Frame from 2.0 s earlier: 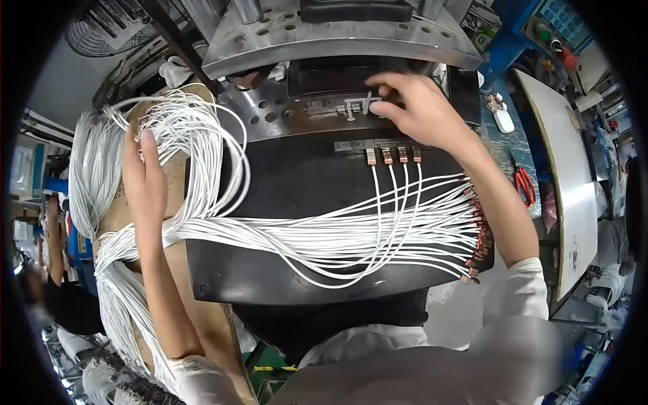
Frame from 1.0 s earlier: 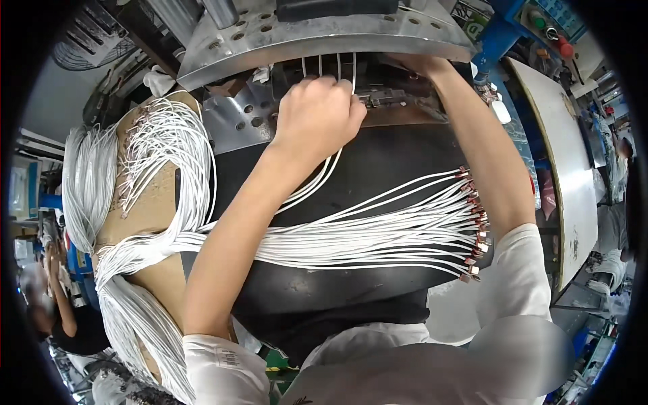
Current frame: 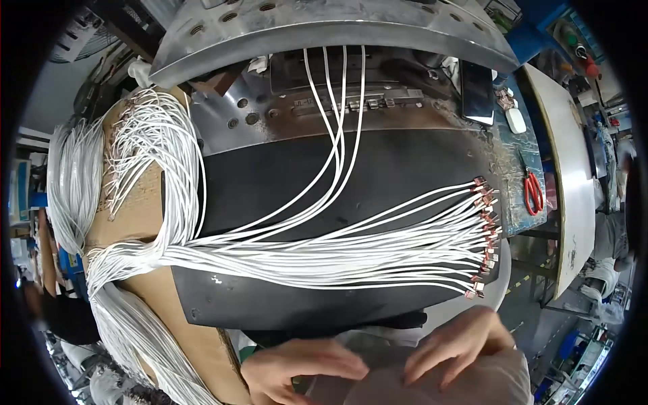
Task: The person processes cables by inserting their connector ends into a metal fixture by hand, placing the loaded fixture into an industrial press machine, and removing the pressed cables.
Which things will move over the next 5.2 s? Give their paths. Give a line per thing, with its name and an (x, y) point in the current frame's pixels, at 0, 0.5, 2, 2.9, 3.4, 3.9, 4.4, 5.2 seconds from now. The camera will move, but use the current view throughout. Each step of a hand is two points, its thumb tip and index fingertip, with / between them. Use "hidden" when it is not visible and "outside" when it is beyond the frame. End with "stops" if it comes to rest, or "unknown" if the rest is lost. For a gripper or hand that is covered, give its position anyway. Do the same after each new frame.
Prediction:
metal fixture bar: (359, 101) (359, 101) (359, 101) (359, 101) (359, 101) (360, 121) (371, 126) (379, 131)
bunch of four white cables: hidden hidden (329, 228) (363, 171) (376, 239) (347, 305) (351, 304) (356, 301)
left hand: outside/(358, 371) (277, 310)/(280, 295) (289, 250)/(281, 232) (287, 193)/(287, 206) (487, 202)/(493, 201) (383, 205)/(391, 193) (393, 204)/(386, 197) (391, 198)/(390, 189)
right hand: (439, 385)/(404, 378) (436, 288)/(418, 276) (382, 236)/(365, 203) (472, 194)/(455, 191) (499, 152)/(437, 139) (399, 157)/(402, 124) (395, 151)/(382, 157) (413, 154)/(395, 150)

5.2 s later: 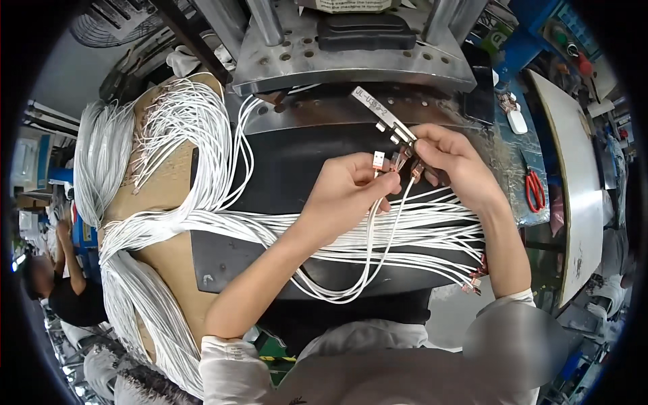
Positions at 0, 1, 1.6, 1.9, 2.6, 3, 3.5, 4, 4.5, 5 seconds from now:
metal fixture bar: (390, 122) (398, 132) (396, 151) (395, 142) (403, 144) (403, 144) (399, 144) (376, 60) hidden hidden
bunch of four white cables: (244, 147) (244, 147) (244, 147) (244, 147) (251, 123) (213, 92) (228, 124) hidden hidden hidden
bunch of four white cables: (362, 280) (369, 278) (376, 278) (386, 260) (384, 259) (384, 259) (397, 219) (371, 154) (349, 167) (350, 173)
left hand: (398, 180)/(398, 175) (397, 178)/(395, 177) (391, 171)/(397, 175) (383, 174)/(375, 181) (366, 82)/(365, 72) (162, 126)/(157, 118) (424, 244)/(419, 200) (419, 154)/(398, 144) (376, 92)/(359, 93) (389, 323)/(395, 250)
right hand: (419, 144)/(404, 141) (412, 167)/(407, 147) (410, 173)/(405, 152) (410, 151)/(398, 128) (396, 47)/(398, 34) (435, 107)/(439, 98) (457, 143)/(455, 136) (408, 56)/(403, 50) (401, 50)/(404, 37) (441, 321)/(411, 293)

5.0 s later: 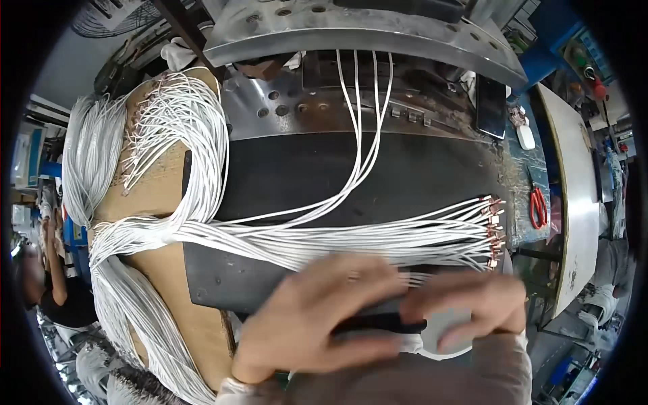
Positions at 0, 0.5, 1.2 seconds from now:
left hand: (389, 348)/(397, 275) (278, 306)/(283, 295) (328, 364)/(338, 344)
right hand: (440, 343)/(411, 316) (432, 299)/(419, 283) (444, 383)/(405, 378)

